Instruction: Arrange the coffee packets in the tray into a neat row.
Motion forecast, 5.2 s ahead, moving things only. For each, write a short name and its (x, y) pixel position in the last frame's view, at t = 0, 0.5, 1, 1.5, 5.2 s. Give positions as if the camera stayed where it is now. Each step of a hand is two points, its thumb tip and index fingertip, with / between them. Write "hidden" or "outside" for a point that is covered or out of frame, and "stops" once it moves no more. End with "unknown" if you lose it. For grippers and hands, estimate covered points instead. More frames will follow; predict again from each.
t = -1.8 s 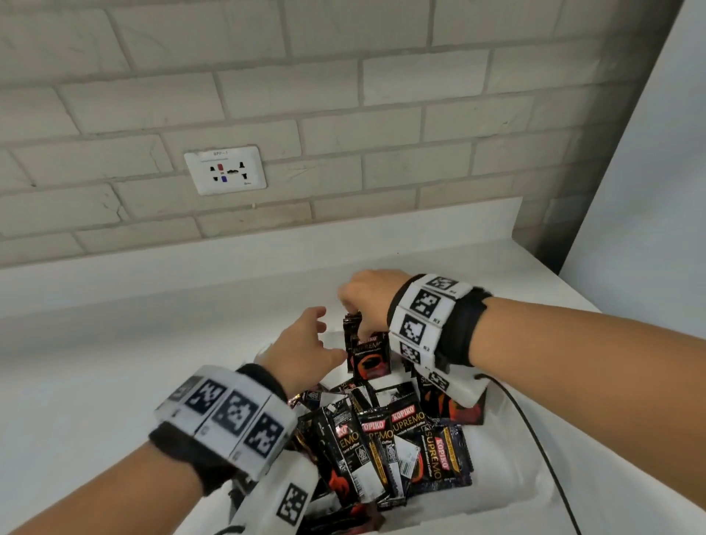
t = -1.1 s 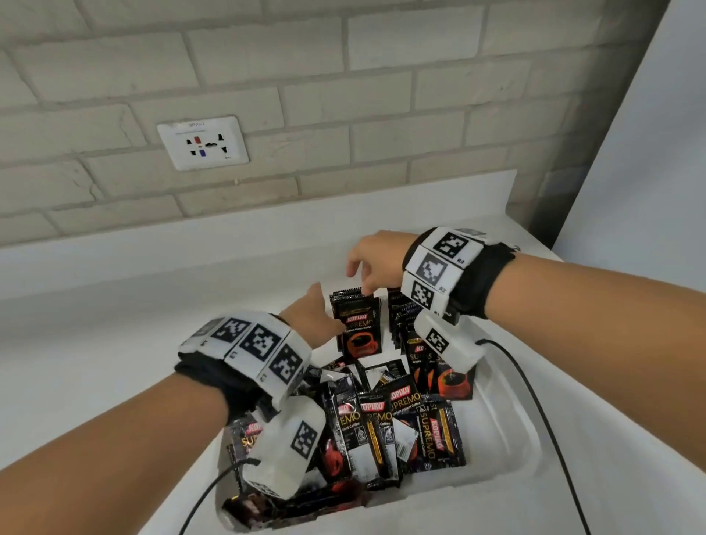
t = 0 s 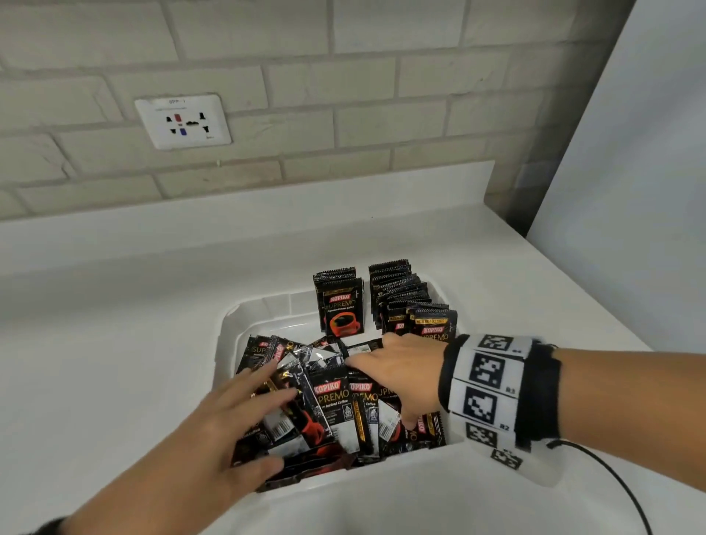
right hand: (399, 422)/(345, 357) (383, 426)/(378, 386) (382, 398)/(390, 384) (361, 406)/(348, 353) (339, 338)/(325, 328)

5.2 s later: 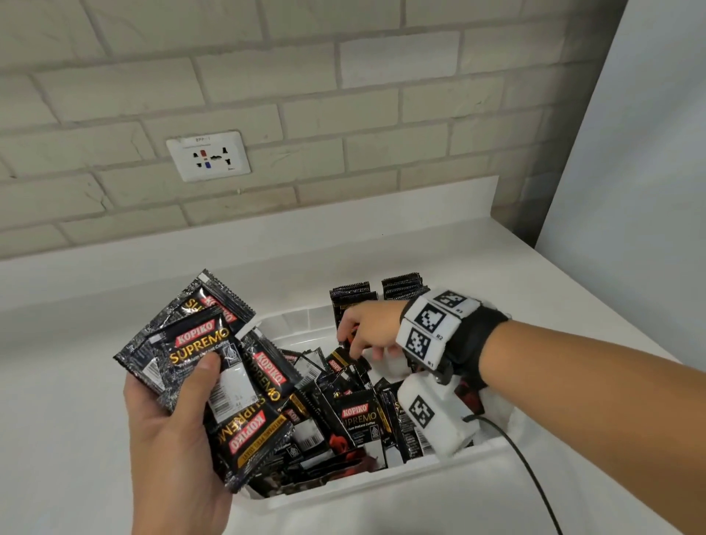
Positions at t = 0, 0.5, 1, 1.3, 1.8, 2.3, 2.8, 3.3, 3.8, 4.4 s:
bunch of black coffee packets: (215, 375) (223, 381) (241, 382) (271, 393) (283, 384) (258, 385) (250, 385) (259, 378) (273, 381) (347, 357)
black Kopiko coffee packet: hidden (413, 410) (413, 407) (409, 380) (428, 316) (376, 308) (358, 328) (353, 320) (357, 315) (357, 315)
left hand: (210, 353)/(179, 331) (223, 358)/(197, 336) (238, 357)/(212, 337) (273, 355)/(191, 311) (282, 348)/(197, 292) (256, 355)/(167, 303) (247, 356)/(163, 311) (264, 363)/(181, 307) (281, 352)/(201, 299) (338, 331)/(336, 309)
right hand: (357, 349)/(342, 340) (378, 381)/(371, 377) (419, 405)/(383, 379) (402, 362)/(403, 355) (452, 288)/(438, 298) (375, 286)/(362, 284) (353, 302)/(357, 311) (362, 304)/(350, 290) (324, 294)/(330, 269) (356, 360)/(353, 343)

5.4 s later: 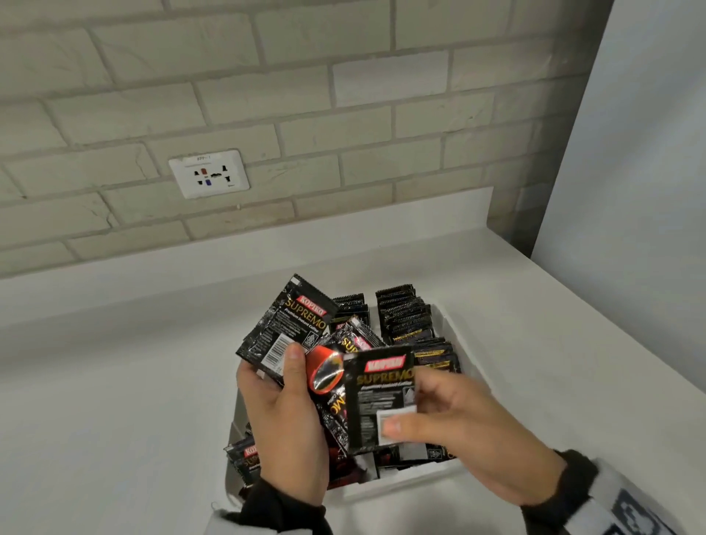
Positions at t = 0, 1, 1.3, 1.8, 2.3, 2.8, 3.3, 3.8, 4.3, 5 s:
bunch of black coffee packets: (314, 370) (338, 387) (338, 394) (342, 408) (333, 409) (353, 402) (335, 371) (348, 396) (330, 406) (353, 426)
small stack of coffee packets: hidden hidden (375, 337) (376, 354) (361, 373) (410, 375) (399, 422) (428, 417) (443, 362) (408, 284)
left hand: (292, 342)/(281, 330) (349, 379)/(322, 341) (342, 384)/(322, 350) (336, 381)/(322, 340) (341, 390)/(318, 349) (362, 393)/(344, 348) (346, 375)/(317, 337) (382, 418)/(334, 349) (338, 388)/(314, 341) (362, 384)/(381, 386)
right hand: (377, 443)/(368, 407) (347, 381)/(353, 384) (382, 351)/(379, 358) (404, 371)/(379, 371) (428, 396)/(368, 387) (370, 362)/(369, 321) (372, 394)/(367, 377) (390, 396)/(384, 376) (434, 339)/(428, 330) (385, 265)/(394, 268)

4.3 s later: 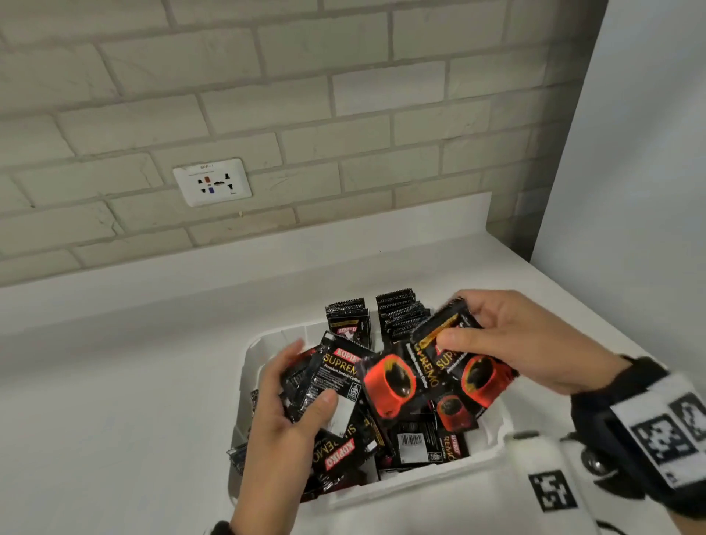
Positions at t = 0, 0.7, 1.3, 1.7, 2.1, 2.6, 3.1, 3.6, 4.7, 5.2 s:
bunch of black coffee packets: (331, 408) (354, 428) (374, 440) (359, 450) (290, 410) (241, 404) (255, 398) (267, 409) (289, 392) (333, 385)
small stack of coffee packets: (441, 364) (407, 287) (383, 361) (381, 378) (372, 304) (349, 342) (344, 346) (352, 353) (359, 347) (359, 347)
left hand: (339, 391)/(315, 344) (362, 386)/(380, 388) (375, 377)/(403, 385) (382, 408)/(401, 407) (296, 385)/(298, 361) (243, 377)/(240, 352) (267, 365)/(257, 351) (275, 387)/(274, 364) (287, 379)/(289, 340) (358, 372)/(311, 319)
right hand: (432, 342)/(426, 332) (384, 269)/(392, 272) (376, 336)/(385, 314) (372, 361)/(355, 297) (374, 297)/(362, 281) (346, 324)/(338, 327) (346, 333)/(337, 336) (351, 356)/(341, 346) (335, 292)/(336, 291) (362, 355)/(361, 339)

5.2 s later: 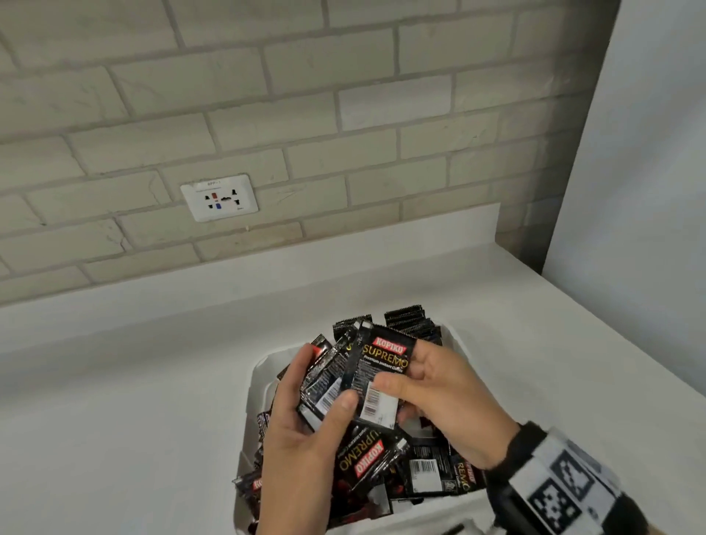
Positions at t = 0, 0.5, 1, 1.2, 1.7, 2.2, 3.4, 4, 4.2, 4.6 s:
bunch of black coffee packets: (342, 414) (347, 405) (374, 443) (348, 439) (380, 477) (380, 488) (389, 513) (259, 443) (264, 454) (270, 448)
small stack of coffee packets: (381, 375) (419, 381) (438, 350) (450, 356) (384, 407) (382, 396) (413, 434) (379, 358) (366, 369) (372, 375)
left hand: (368, 400)/(318, 343) (336, 397)/(302, 354) (403, 430)/(329, 354) (352, 410)/(356, 394) (412, 481)/(427, 433) (376, 412)/(398, 417) (419, 458)/(440, 457) (263, 403)/(260, 380) (267, 414)/(260, 384) (273, 413)/(272, 383)
right hand: (371, 380)/(370, 363) (421, 390)/(407, 363) (441, 350)/(430, 335) (448, 349)/(445, 337) (368, 378)/(372, 385) (426, 358)/(427, 338) (394, 415)/(368, 354) (366, 351)/(356, 336) (364, 356)/(354, 349) (358, 371)/(353, 344)

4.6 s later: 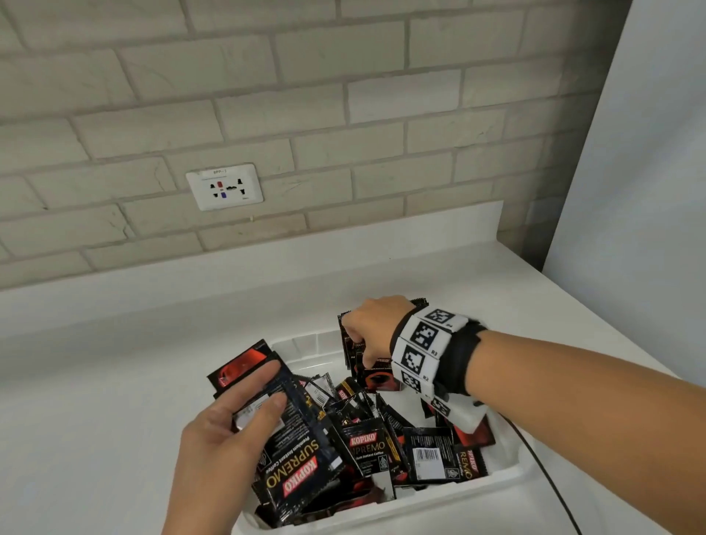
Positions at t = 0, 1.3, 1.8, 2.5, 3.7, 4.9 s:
bunch of black coffee packets: (281, 432) (345, 389) (353, 400) (390, 459) (272, 407) (316, 390)
small stack of coffee packets: hidden (401, 386) (398, 405) (418, 389) (383, 357) hidden
black Kopiko coffee packet: hidden hidden hidden hidden (266, 392) (332, 365)
left hand: (283, 398)/(284, 368) (342, 379)/(297, 310) (369, 397)/(324, 330) (414, 439)/(405, 442) (285, 385)/(281, 366) (338, 387)/(249, 309)
right hand: (363, 362)/(358, 335) (385, 404)/(383, 376) (378, 425)/(371, 391) (455, 367)/(405, 375) (382, 334)/(366, 331) (338, 392)/(343, 367)

